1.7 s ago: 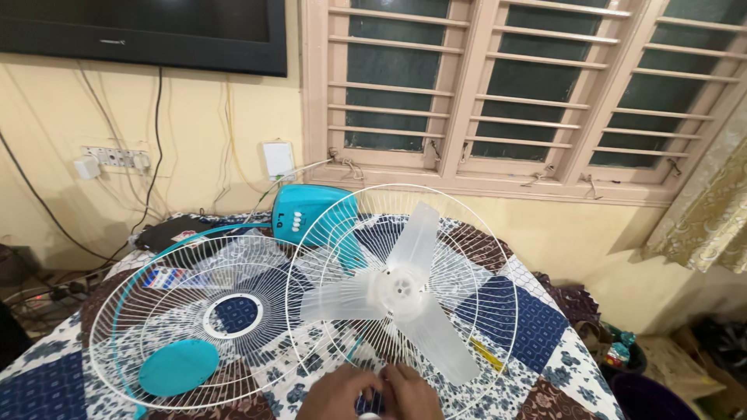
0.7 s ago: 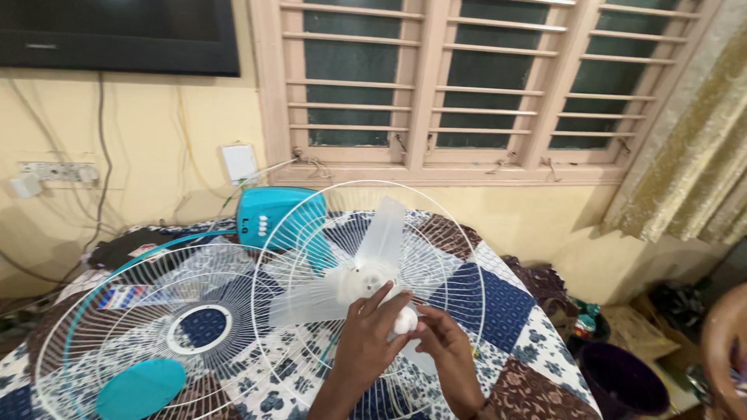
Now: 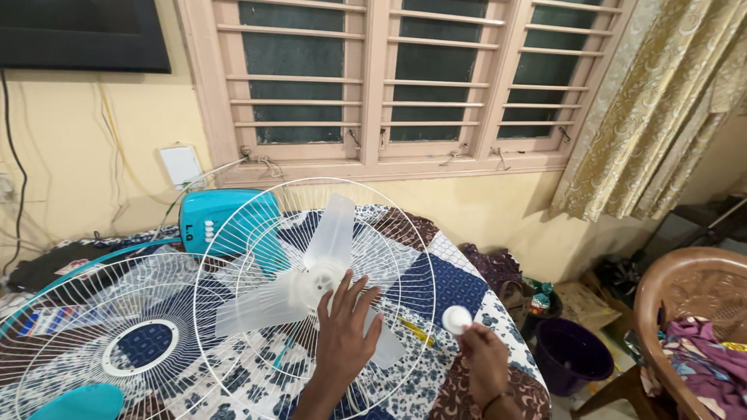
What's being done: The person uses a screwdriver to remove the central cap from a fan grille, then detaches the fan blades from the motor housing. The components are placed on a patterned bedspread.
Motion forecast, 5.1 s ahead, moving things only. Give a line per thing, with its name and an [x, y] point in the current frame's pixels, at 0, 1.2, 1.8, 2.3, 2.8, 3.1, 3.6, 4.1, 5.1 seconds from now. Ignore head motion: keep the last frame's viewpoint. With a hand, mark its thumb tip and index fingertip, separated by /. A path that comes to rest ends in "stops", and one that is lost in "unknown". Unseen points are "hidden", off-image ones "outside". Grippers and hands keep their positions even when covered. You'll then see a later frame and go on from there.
left hand: [380, 315]/[375, 290] [314, 309]/[301, 284] [280, 294]/[260, 266] [310, 283]/[302, 274] [315, 310]/[288, 279] [309, 327]/[298, 321] [302, 306]/[287, 291] [320, 294]/[300, 288] [305, 282]/[302, 283]
right hand: [466, 329]/[466, 324] [404, 296]/[408, 285] [335, 299]/[348, 271] [334, 313]/[339, 276] [323, 273]/[301, 247] [313, 275]/[299, 259] [324, 281]/[336, 266] [327, 283]/[342, 279] [329, 287]/[349, 291]

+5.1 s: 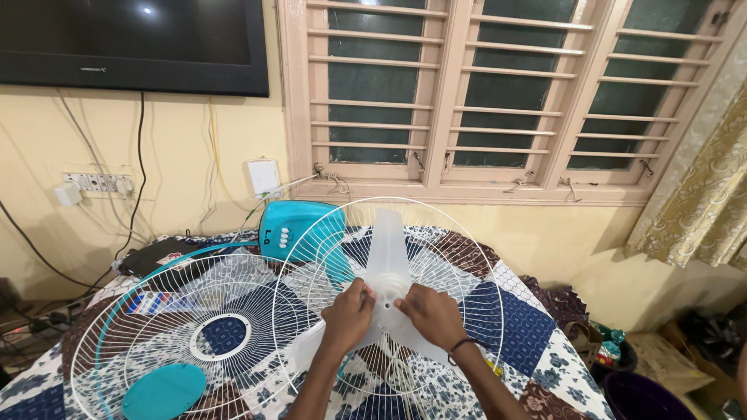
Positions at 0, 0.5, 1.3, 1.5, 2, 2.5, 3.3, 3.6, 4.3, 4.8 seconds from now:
translucent three-blade fan propeller: [386, 301] [385, 303] [388, 304] [387, 304] [381, 306] [387, 301] [388, 297] [393, 296] [396, 295] [408, 305]
left hand: [372, 294]/[369, 295] [371, 293]/[367, 296] [382, 295]/[375, 301] [384, 295]/[377, 299] [377, 296]/[378, 300] [372, 328]/[363, 319] [381, 312]/[362, 284] [387, 312]/[368, 286] [380, 307]/[366, 287] [365, 347]/[358, 327]
right hand: [395, 301]/[414, 308] [396, 306]/[412, 312] [400, 304]/[406, 306] [399, 305]/[406, 311] [419, 291]/[403, 302] [405, 306]/[401, 309] [403, 303]/[406, 318] [406, 301]/[406, 316] [409, 301]/[408, 313] [421, 311]/[419, 326]

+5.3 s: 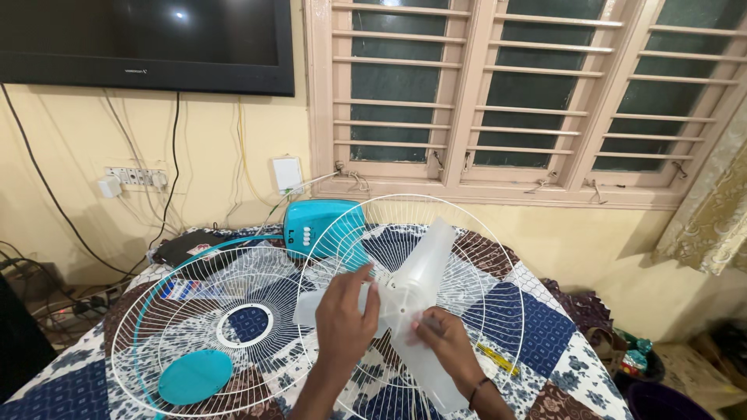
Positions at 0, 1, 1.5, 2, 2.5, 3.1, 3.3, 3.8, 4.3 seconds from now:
translucent three-blade fan propeller: [402, 308] [391, 309] [394, 325] [379, 328] [314, 346] [199, 329] [201, 327] [242, 325] [231, 329]
left hand: [374, 289]/[369, 267] [377, 283]/[370, 302] [378, 328]/[376, 324] [357, 334]/[348, 322] [292, 349]/[285, 351] [190, 361]/[191, 353] [196, 348]/[192, 342] [239, 346]/[221, 346] [233, 359]/[213, 350]
right hand: [414, 323]/[413, 327] [455, 328]/[455, 330] [451, 327]/[453, 329] [435, 331]/[436, 329] [400, 350]/[402, 343] [330, 359]/[336, 327] [313, 370]/[313, 346] [309, 368]/[308, 347] [318, 362]/[320, 332]

